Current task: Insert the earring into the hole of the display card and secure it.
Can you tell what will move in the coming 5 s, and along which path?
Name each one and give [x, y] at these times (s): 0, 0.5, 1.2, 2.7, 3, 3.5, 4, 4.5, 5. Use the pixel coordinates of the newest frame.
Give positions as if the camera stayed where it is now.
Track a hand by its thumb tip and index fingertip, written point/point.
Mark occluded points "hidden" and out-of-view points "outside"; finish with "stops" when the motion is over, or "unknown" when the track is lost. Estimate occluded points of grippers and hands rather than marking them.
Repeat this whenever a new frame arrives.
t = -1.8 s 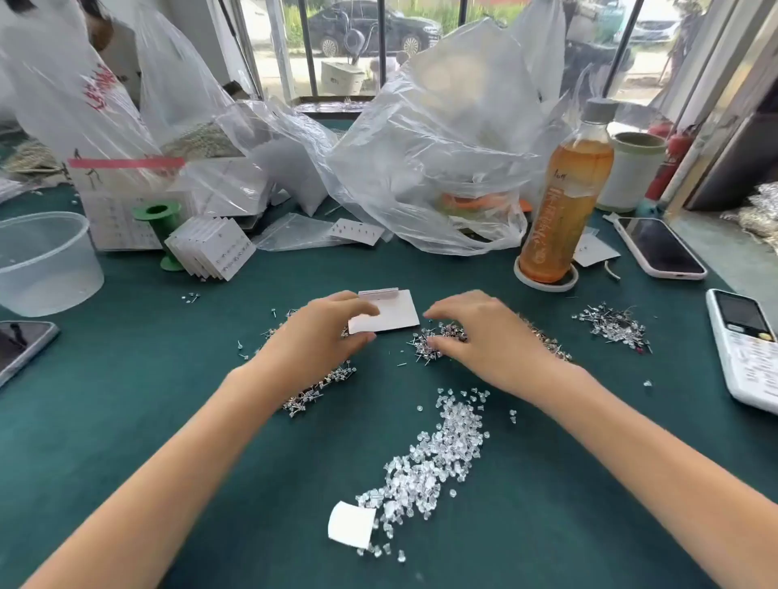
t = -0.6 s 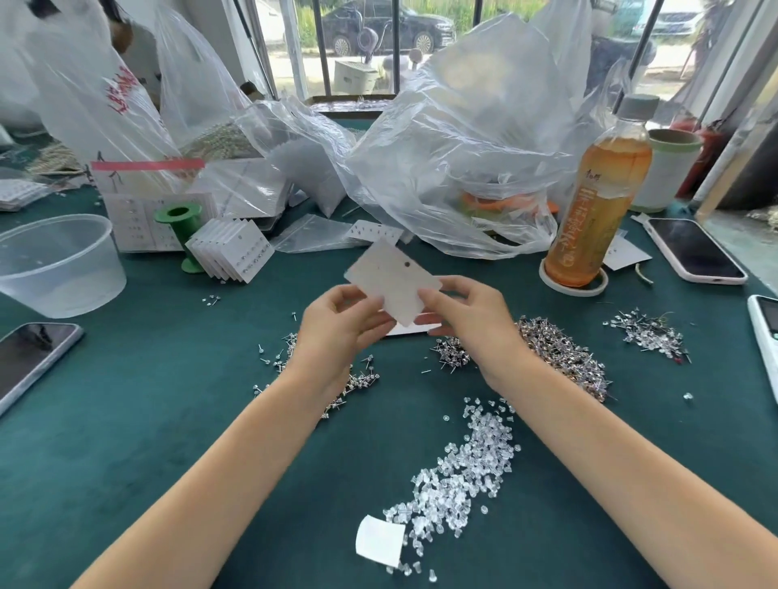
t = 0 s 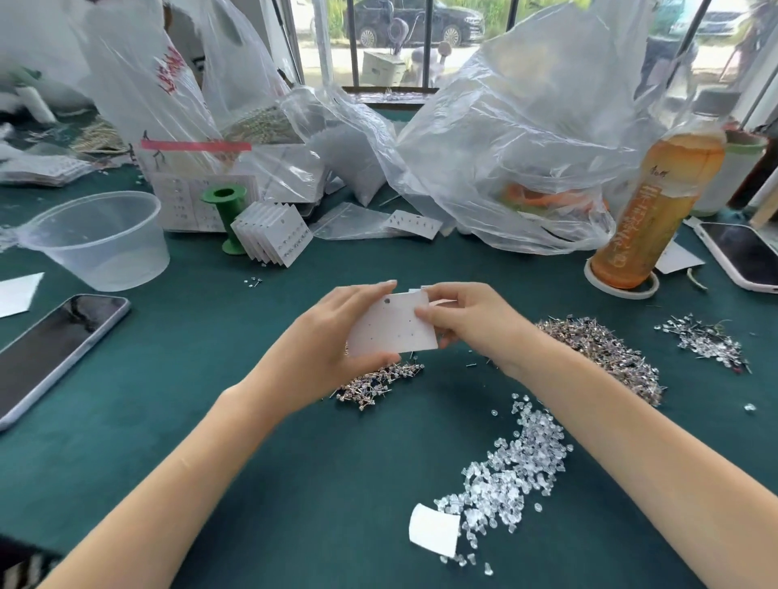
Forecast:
white earring display card: [391, 324] [363, 315] [376, 326] [396, 361] [396, 362] [393, 335] [395, 339] [412, 365] [412, 365]
silver stud earring: hidden hidden [409, 373] [380, 350] [375, 353] hidden hidden hidden hidden
silver stud earring: hidden hidden hidden hidden hidden [462, 389] [454, 386] [400, 354] [401, 353]
left hand: [402, 359]/[395, 281] [375, 341]/[358, 268] [390, 352]/[375, 283] [417, 381]/[408, 273] [413, 379]/[405, 272] [411, 359]/[377, 259] [410, 362]/[383, 267] [431, 390]/[414, 281] [432, 390]/[414, 282]
right hand: [415, 308]/[405, 304] [405, 365]/[404, 363] [407, 374]/[407, 371] [389, 349]/[380, 350] [383, 353]/[372, 353] [457, 381]/[455, 373] [450, 385]/[454, 392] [408, 354]/[412, 359] [407, 358]/[409, 357]

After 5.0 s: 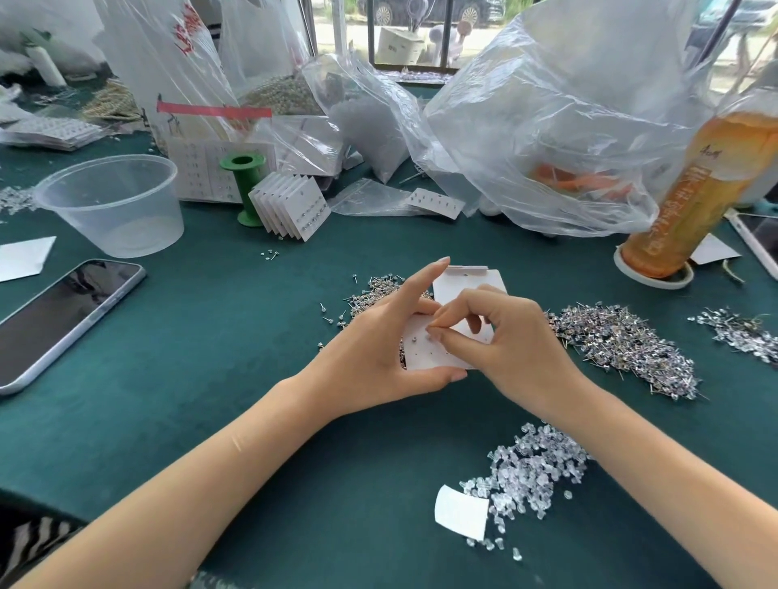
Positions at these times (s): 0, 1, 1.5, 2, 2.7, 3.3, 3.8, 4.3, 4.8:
white earring display card: [440, 344] [456, 348] [507, 356] [667, 368] [660, 402] [612, 428] [610, 427] [611, 429] [607, 432]
left hand: [459, 370]/[445, 258] [470, 379]/[457, 254] [513, 386]/[528, 271] [520, 374]/[522, 369] [549, 391]/[554, 389] [595, 404]/[591, 406] [583, 405]/[589, 410] [593, 413]/[589, 414] [590, 416]/[592, 419]
right hand: [433, 337]/[436, 336] [422, 331]/[428, 316] [466, 342]/[477, 340] [614, 369]/[683, 370] [615, 384]/[672, 391] [588, 407]/[653, 410] [589, 404]/[647, 408] [589, 408]/[652, 412] [594, 402]/[642, 414]

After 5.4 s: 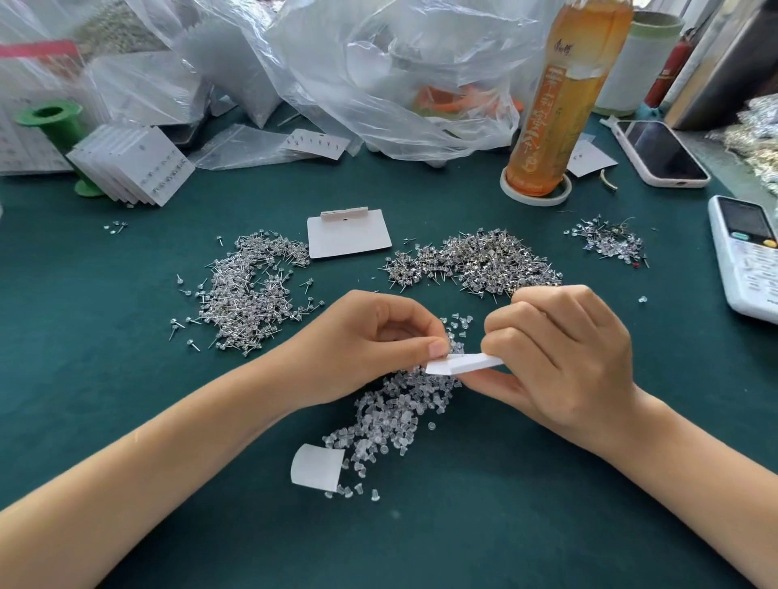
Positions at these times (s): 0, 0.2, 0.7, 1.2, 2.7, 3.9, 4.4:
left hand: [450, 351]/[453, 355] [452, 351]/[455, 354] [448, 355]/[450, 357] [447, 349]/[447, 353] [416, 317]/[420, 318] [454, 349]/[456, 352] [458, 355]/[457, 358]

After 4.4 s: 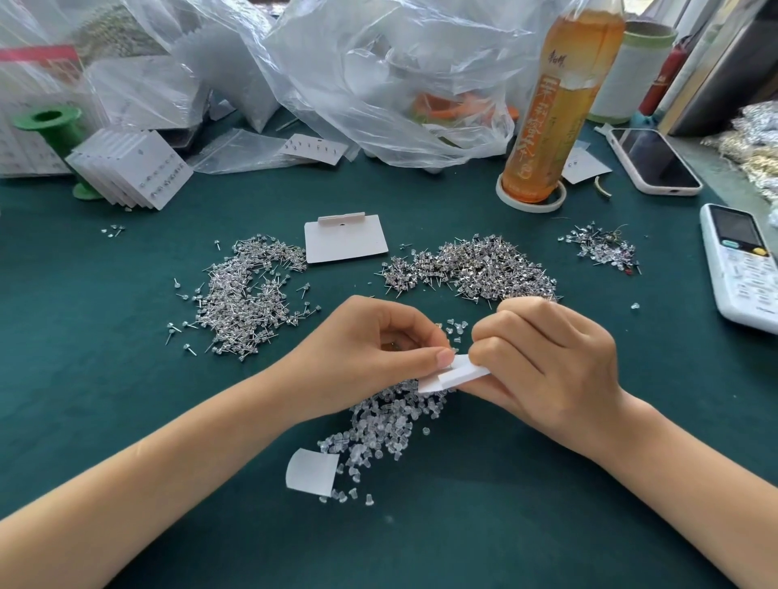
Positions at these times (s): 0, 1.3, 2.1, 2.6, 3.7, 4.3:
white earring display card: [456, 374] [457, 379] [384, 287] [259, 257] [309, 304] [305, 299]
left hand: [452, 361]/[451, 364] [453, 370]/[454, 371] [370, 318]/[368, 227] [263, 299]/[236, 220] [309, 342]/[297, 267] [307, 332]/[294, 263]
right hand: [450, 348]/[484, 352] [454, 347]/[487, 357] [336, 276]/[390, 277] [303, 285]/[318, 275] [319, 297]/[313, 298] [308, 295]/[294, 282]

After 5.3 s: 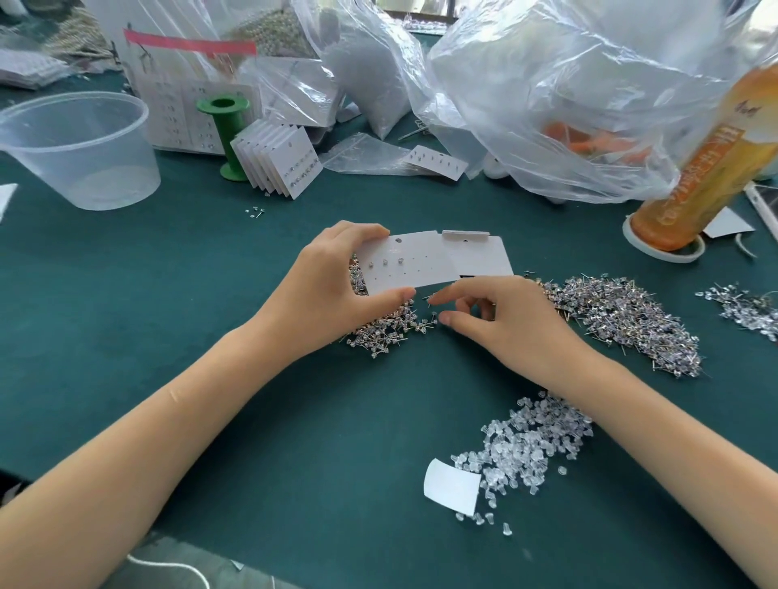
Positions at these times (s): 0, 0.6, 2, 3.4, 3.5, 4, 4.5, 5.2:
white earring display card: [407, 261] [441, 297] [466, 308] [674, 338] [674, 339] [662, 344] [580, 418] [578, 430]
silver stud earring: [371, 265] [402, 296] [421, 307] hidden hidden hidden hidden hidden
silver stud earring: [385, 264] [418, 295] [439, 305] hidden hidden hidden hidden hidden
silver stud earring: [400, 261] [435, 296] [458, 307] hidden hidden hidden hidden hidden
silver stud earring: hidden [460, 284] [477, 306] hidden hidden hidden hidden hidden
left hand: [412, 292]/[391, 230] [440, 330]/[429, 261] [463, 350]/[449, 269] [555, 366]/[553, 363] [557, 369]/[558, 366] [540, 361]/[552, 363] [585, 364]/[576, 371] [577, 389]/[578, 397]
right hand: [438, 317]/[430, 308] [474, 286]/[468, 284] [481, 303]/[455, 311] [676, 340]/[667, 320] [671, 341]/[665, 325] [657, 346]/[657, 323] [608, 389]/[582, 390] [626, 387]/[578, 398]

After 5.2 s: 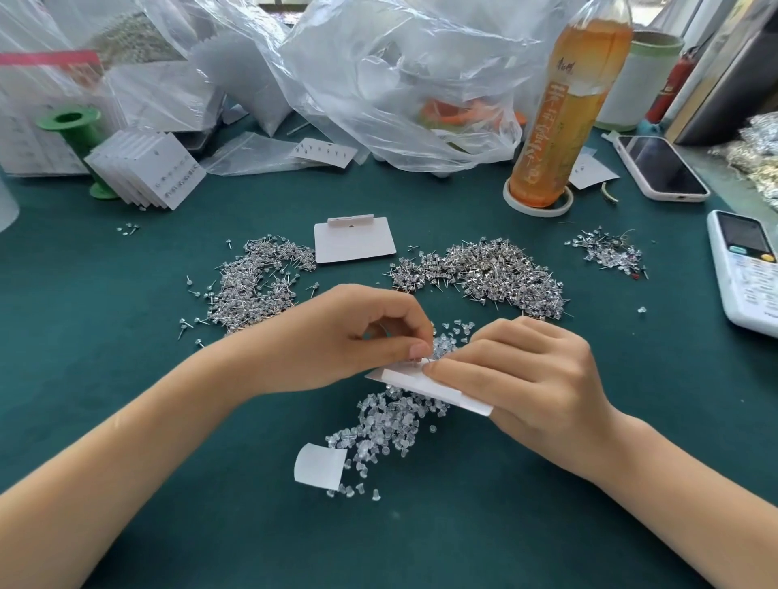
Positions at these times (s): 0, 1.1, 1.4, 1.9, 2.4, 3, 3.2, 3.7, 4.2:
white earring display card: [429, 387] [427, 410] [428, 412] [428, 406] [427, 410] [422, 387] stops
left hand: [428, 350]/[429, 357] [434, 368]/[438, 373] [434, 372]/[440, 378] [433, 367]/[436, 369] [433, 372]/[437, 374] [426, 316]/[434, 315] [431, 324]/[442, 323] [422, 321]/[436, 325] [436, 323]/[439, 314]
right hand: [460, 339]/[434, 357] [450, 371]/[423, 378] [451, 369]/[422, 378] [450, 361]/[421, 367] [449, 366]/[418, 381] [451, 355]/[417, 358] [454, 351]/[422, 355] [453, 350]/[421, 350] [452, 353]/[420, 358]

